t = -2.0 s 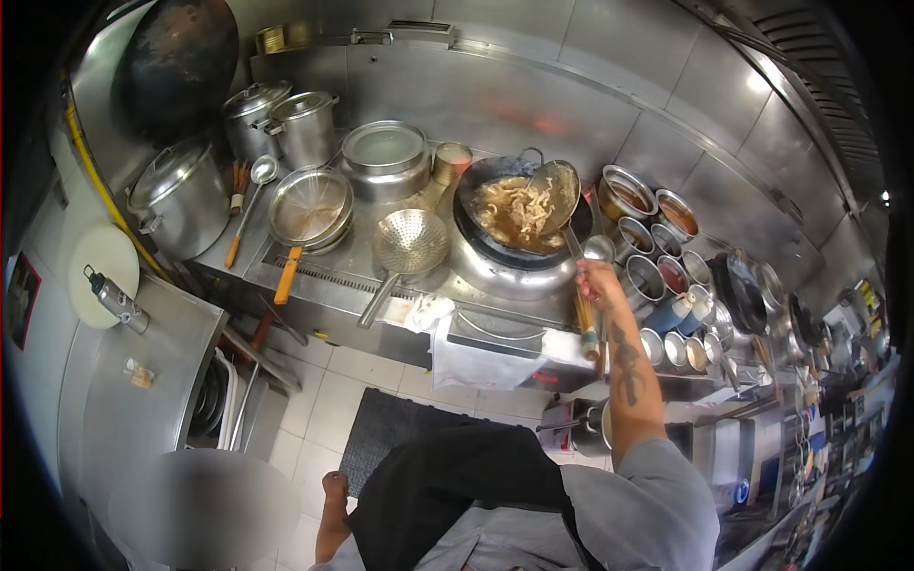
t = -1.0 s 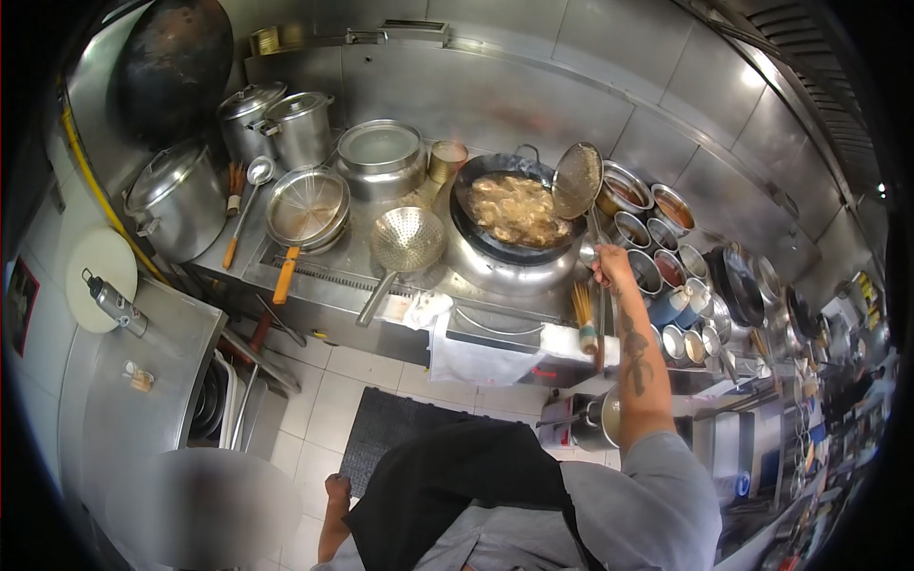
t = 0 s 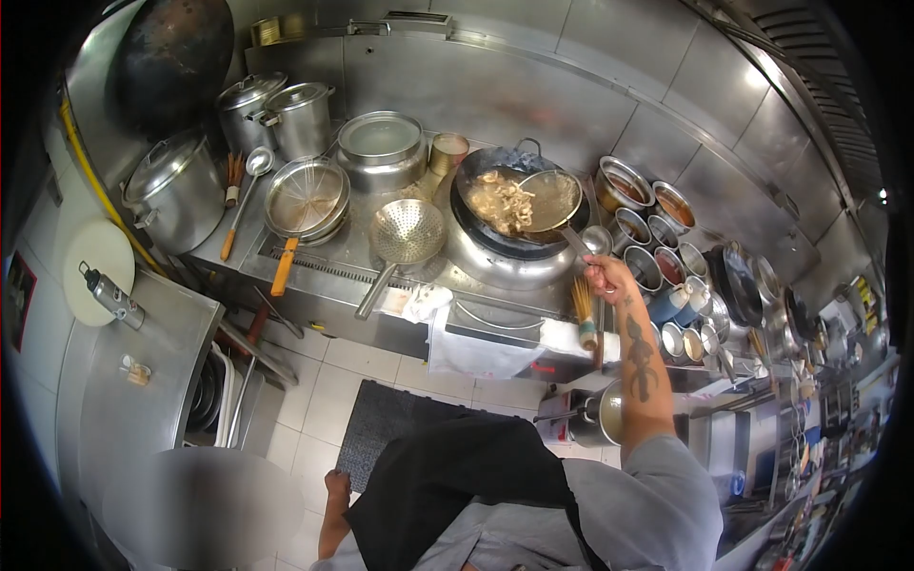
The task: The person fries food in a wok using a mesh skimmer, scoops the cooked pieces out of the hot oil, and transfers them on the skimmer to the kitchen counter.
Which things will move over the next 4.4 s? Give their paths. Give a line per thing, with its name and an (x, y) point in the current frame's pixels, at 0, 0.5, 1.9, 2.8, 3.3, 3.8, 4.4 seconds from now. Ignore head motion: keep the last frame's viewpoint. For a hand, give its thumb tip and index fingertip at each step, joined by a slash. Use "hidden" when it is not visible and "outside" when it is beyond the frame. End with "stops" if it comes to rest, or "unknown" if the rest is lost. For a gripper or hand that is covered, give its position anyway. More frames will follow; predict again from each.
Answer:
long-handled mesh skimmer: (550, 203) (554, 178) (546, 198) (550, 184) (535, 175) (558, 172) (559, 211)
right hand: (596, 257)/(589, 259) (580, 243)/(574, 251) (564, 247)/(560, 246) (582, 236)/(577, 237) (560, 229)/(556, 239) (587, 232)/(581, 233) (587, 258)/(583, 260)

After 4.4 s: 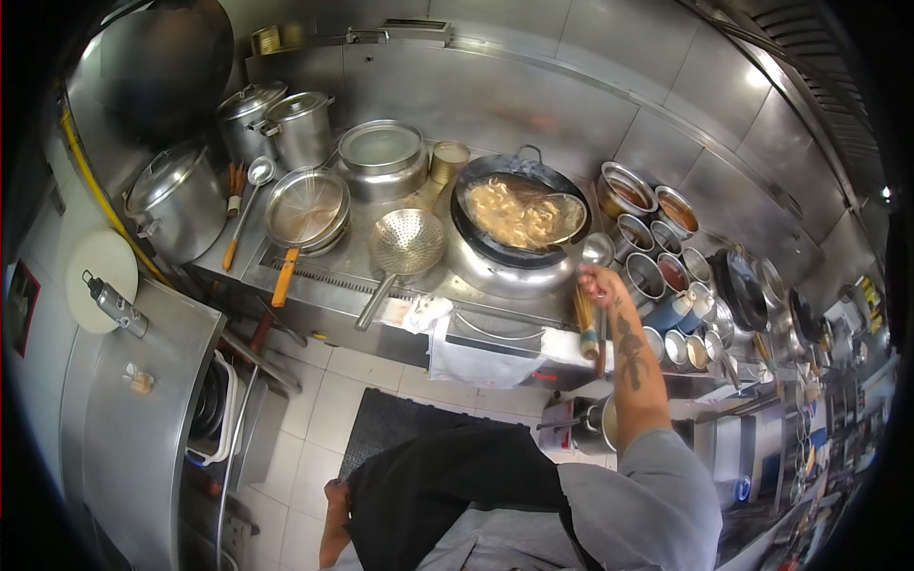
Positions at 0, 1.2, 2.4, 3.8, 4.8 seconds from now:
long-handled mesh skimmer: (558, 220) (537, 190) (559, 193) (503, 200) (393, 158)
left hand: (346, 483)/(342, 479) (302, 465)/(298, 462) (339, 460)/(333, 456) (276, 404)/(275, 400) (254, 444)/(252, 440)
right hand: (587, 268)/(583, 270) (552, 247)/(546, 249) (589, 257)/(582, 255) (519, 281)/(512, 276) (399, 215)/(401, 222)

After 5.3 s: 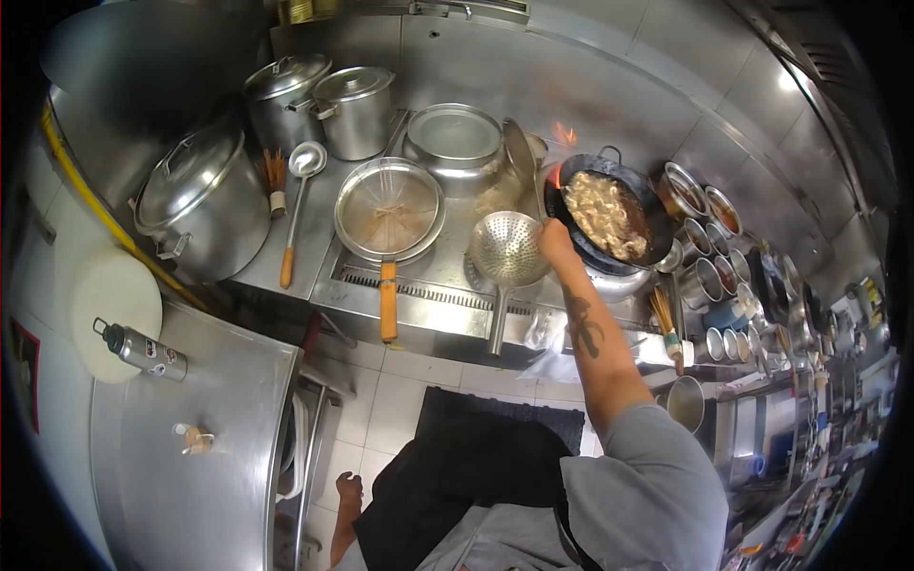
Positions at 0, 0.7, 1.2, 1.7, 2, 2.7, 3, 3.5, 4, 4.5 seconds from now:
long-handled mesh skimmer: (520, 156) (642, 193) (696, 220) (679, 233) (682, 214) (693, 218) (663, 225) (646, 219) (673, 210) (691, 214)
left hand: (358, 477)/(351, 471) (391, 446)/(386, 440) (430, 458)/(421, 451) (427, 475)/(416, 469) (414, 476)/(405, 469) (416, 473)/(406, 466) (417, 484)/(406, 478) (423, 491)/(412, 485) (420, 476)/(410, 468) (419, 472)/(410, 465)
right hand: (540, 227)/(541, 229) (656, 269)/(654, 271) (703, 290)/(697, 295) (688, 280)/(683, 279) (688, 277)/(682, 282) (704, 274)/(697, 275) (677, 276)/(670, 273) (670, 270)/(669, 270) (681, 264)/(675, 265) (701, 273)/(694, 275)

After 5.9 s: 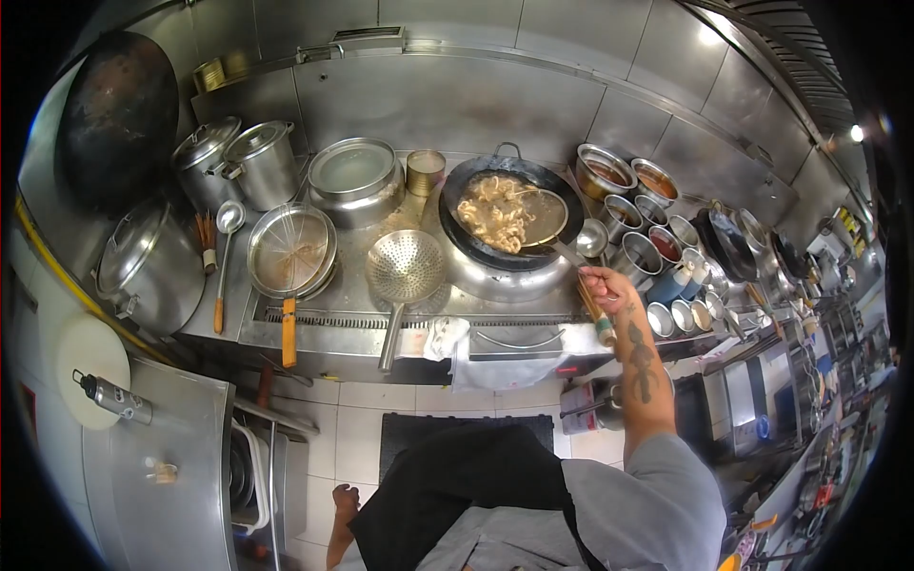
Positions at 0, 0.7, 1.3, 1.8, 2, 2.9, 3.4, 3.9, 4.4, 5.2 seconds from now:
long-handled mesh skimmer: (538, 218) (533, 186) (578, 182) (545, 202) (526, 202) (514, 172) (515, 173) (561, 185) (563, 221) (570, 187)
right hand: (593, 271)/(585, 271) (568, 251)/(563, 257) (599, 241)/(595, 248) (564, 248)/(559, 248) (552, 244)/(549, 245) (554, 235)/(552, 250) (553, 242)/(551, 254) (593, 246)/(589, 256) (600, 267)/(593, 267) (593, 244)/(586, 250)

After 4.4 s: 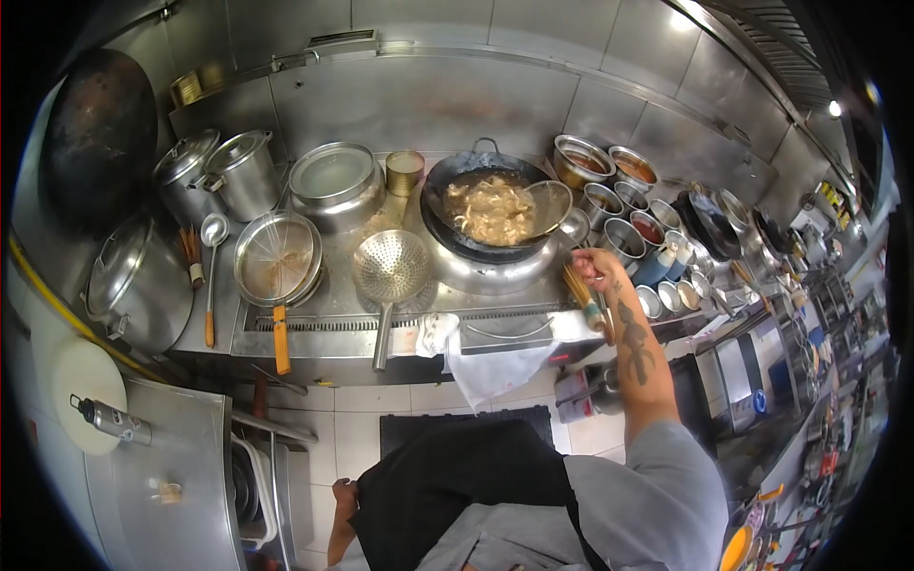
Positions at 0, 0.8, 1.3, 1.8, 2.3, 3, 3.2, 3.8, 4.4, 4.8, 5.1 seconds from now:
long-handled mesh skimmer: (544, 210) (549, 177) (517, 190) (504, 172) (552, 175) (504, 214) (509, 206) (507, 183) (488, 183) (534, 173) (555, 179)
left hand: (355, 482)/(349, 478) (357, 489)/(351, 485) (360, 505)/(352, 504) (357, 498)/(351, 493) (357, 489)/(351, 484) stops
right hand: (583, 252)/(577, 253) (575, 231)/(569, 237) (541, 234)/(535, 234) (544, 224)/(540, 232) (589, 229)/(584, 234) (563, 258)/(556, 259) (571, 254)/(563, 255) (542, 239)/(537, 245) (535, 241)/(532, 254) (569, 235)/(563, 241) (575, 231)/(570, 240)

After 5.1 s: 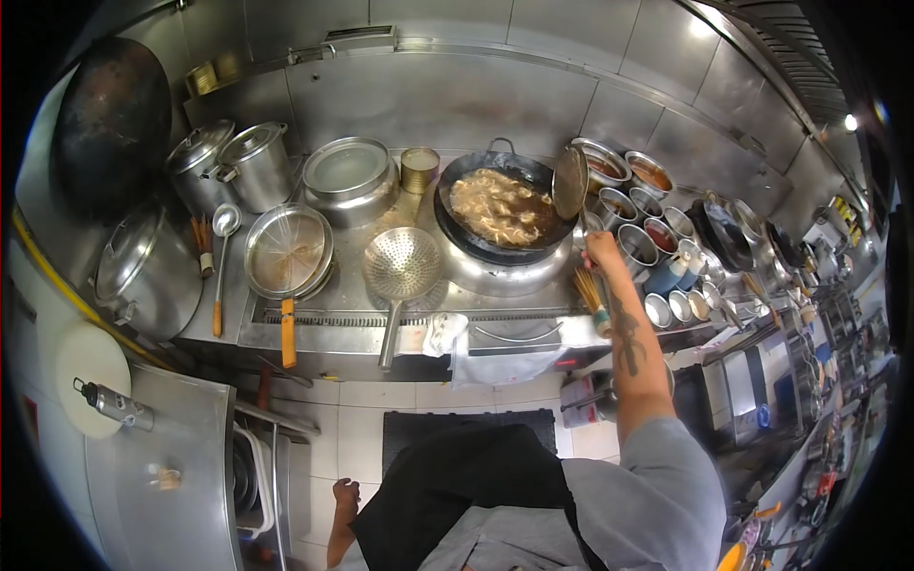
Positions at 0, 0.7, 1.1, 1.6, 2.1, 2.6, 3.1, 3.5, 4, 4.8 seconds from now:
long-handled mesh skimmer: (570, 183) (509, 169) (517, 184) (553, 171) (553, 191) (560, 175) (500, 172) (550, 163) (552, 216) (544, 192)
left hand: (357, 484)/(349, 477) (365, 505)/(357, 499) (359, 486)/(352, 480) (359, 478)/(352, 472) (361, 487)/(353, 480) stops
right hand: (588, 237)/(582, 246) (551, 217)/(549, 228) (599, 236)/(600, 248) (599, 240)/(598, 251) (586, 244)/(581, 254) (583, 230)/(581, 241) (545, 223)/(546, 227) (590, 223)/(587, 235) (591, 263)/(582, 263) (577, 240)/(572, 245)

